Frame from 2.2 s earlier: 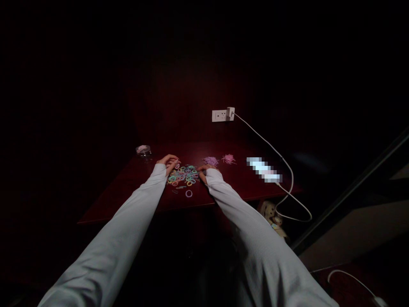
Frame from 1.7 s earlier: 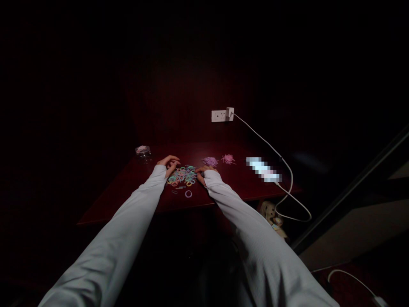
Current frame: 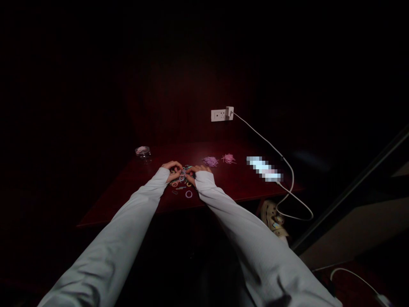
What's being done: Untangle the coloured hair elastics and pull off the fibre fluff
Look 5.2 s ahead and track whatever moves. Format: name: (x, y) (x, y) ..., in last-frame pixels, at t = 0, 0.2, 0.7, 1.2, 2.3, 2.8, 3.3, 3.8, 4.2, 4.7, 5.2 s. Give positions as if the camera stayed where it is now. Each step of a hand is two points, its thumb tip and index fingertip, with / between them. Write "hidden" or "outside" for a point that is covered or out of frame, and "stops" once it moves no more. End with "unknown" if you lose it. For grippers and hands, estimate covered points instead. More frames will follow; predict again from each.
left hand: (179, 172)/(181, 170) (180, 173)/(182, 171) (181, 172)/(182, 170) (181, 173)/(184, 170) (159, 156)/(165, 161) (160, 153)/(167, 164) (163, 156)/(167, 164) (166, 164)/(169, 166) (168, 174)/(168, 172) (170, 174)/(169, 174) (170, 171)/(169, 173)
right hand: (184, 175)/(186, 174) (185, 175)/(186, 174) (187, 175)/(187, 175) (210, 166)/(210, 166) (185, 179)/(183, 171) (175, 184)/(173, 178) (183, 176)/(182, 170) (194, 169)/(194, 166) stops

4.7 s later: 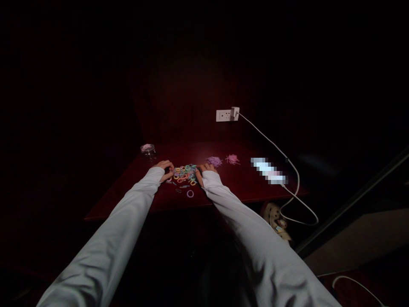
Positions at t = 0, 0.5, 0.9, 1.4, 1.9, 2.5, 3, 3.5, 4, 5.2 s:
left hand: (173, 172)/(172, 172) (173, 169)/(172, 172) (174, 168)/(173, 172) (177, 169)/(176, 173) (179, 168)/(178, 172) (180, 170)/(178, 172) (179, 170)/(179, 172) (179, 171)/(178, 174) (179, 170)/(177, 174) (187, 187)/(191, 165)
right hand: (196, 170)/(196, 167) (195, 170)/(195, 168) (192, 173)/(190, 165) (184, 180)/(180, 172) (184, 180)/(180, 170) (209, 166)/(211, 163) (227, 157)/(225, 160) (227, 169)/(226, 165) (224, 169)/(223, 161) (214, 171)/(211, 167)

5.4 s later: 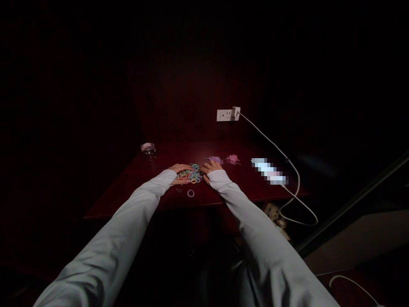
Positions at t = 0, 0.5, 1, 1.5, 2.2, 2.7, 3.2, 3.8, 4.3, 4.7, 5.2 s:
left hand: (188, 179)/(192, 170) (183, 166)/(182, 163) (179, 162)/(176, 159) (180, 165)/(180, 163) (181, 163)/(184, 163) (181, 163)/(185, 165) (181, 163)/(185, 166) (181, 163)/(185, 166) (182, 164)/(185, 166) stops
right hand: (203, 174)/(199, 171) (202, 173)/(197, 170) (202, 172)/(197, 169) (196, 176)/(196, 173) (197, 170)/(196, 166) (190, 175)/(189, 168) (191, 175)/(190, 169) (191, 176)/(189, 169) (189, 179)/(185, 168) (188, 180)/(184, 170) (190, 176)/(189, 175)

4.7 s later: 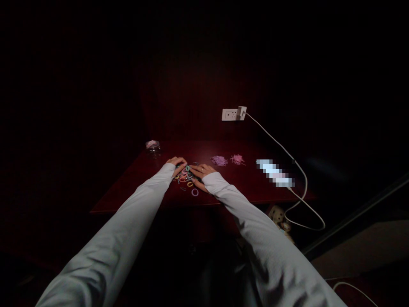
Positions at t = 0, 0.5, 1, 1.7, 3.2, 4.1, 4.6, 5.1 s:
left hand: (185, 163)/(186, 166) (185, 163)/(186, 165) (189, 165)/(189, 168) (191, 169)/(189, 171) (188, 165)/(187, 168) (176, 156)/(172, 168) (180, 159)/(178, 165) (185, 171)/(185, 166)
right hand: (191, 179)/(187, 168) (194, 174)/(192, 173) (192, 172)/(192, 169) (193, 172)/(193, 172) (223, 163)/(225, 163) (207, 169)/(208, 174) (203, 167)/(199, 171) (200, 169)/(200, 172)

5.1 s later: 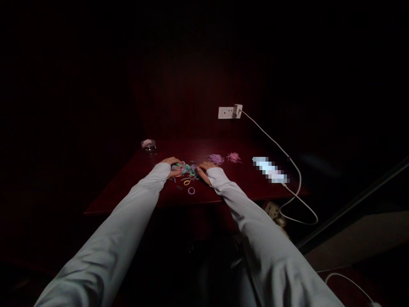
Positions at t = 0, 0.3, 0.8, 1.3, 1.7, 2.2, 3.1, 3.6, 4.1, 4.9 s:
left hand: (182, 170)/(182, 165) (181, 163)/(180, 162) (177, 157)/(176, 156) (177, 156)/(176, 156) (177, 156)/(176, 158) (176, 156)/(175, 159) (176, 156)/(177, 155) (177, 155)/(179, 155) (176, 156)/(180, 157) (176, 157)/(183, 160)
right hand: (197, 168)/(197, 170) (197, 168)/(197, 171) (196, 169)/(198, 173) (196, 169)/(198, 173) (198, 168)/(199, 173) (197, 168)/(199, 172) (198, 167)/(199, 172) (198, 167)/(197, 170) (198, 168)/(197, 163) (187, 163)/(187, 157)

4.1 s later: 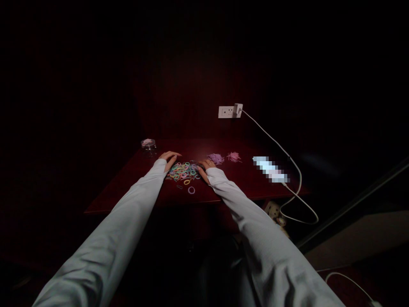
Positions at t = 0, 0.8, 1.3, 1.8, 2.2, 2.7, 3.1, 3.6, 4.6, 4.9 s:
pile of multicoloured hair elastics: (183, 171) (181, 172) (179, 173) (173, 176) (177, 176) stops
left hand: (176, 156)/(180, 156) (176, 156)/(182, 160) (176, 156)/(182, 159) (173, 154)/(182, 161) (178, 155)/(185, 159) (179, 155)/(184, 166) (177, 162)/(180, 165) (182, 172)/(184, 170) (179, 165)/(180, 167) (178, 164)/(178, 166)
right hand: (198, 167)/(197, 162) (187, 162)/(187, 156) (185, 161)/(188, 158) (173, 163)/(170, 160) (185, 173)/(187, 160) (176, 187)/(182, 159) (169, 180)/(175, 160) (187, 161)/(191, 167) stops

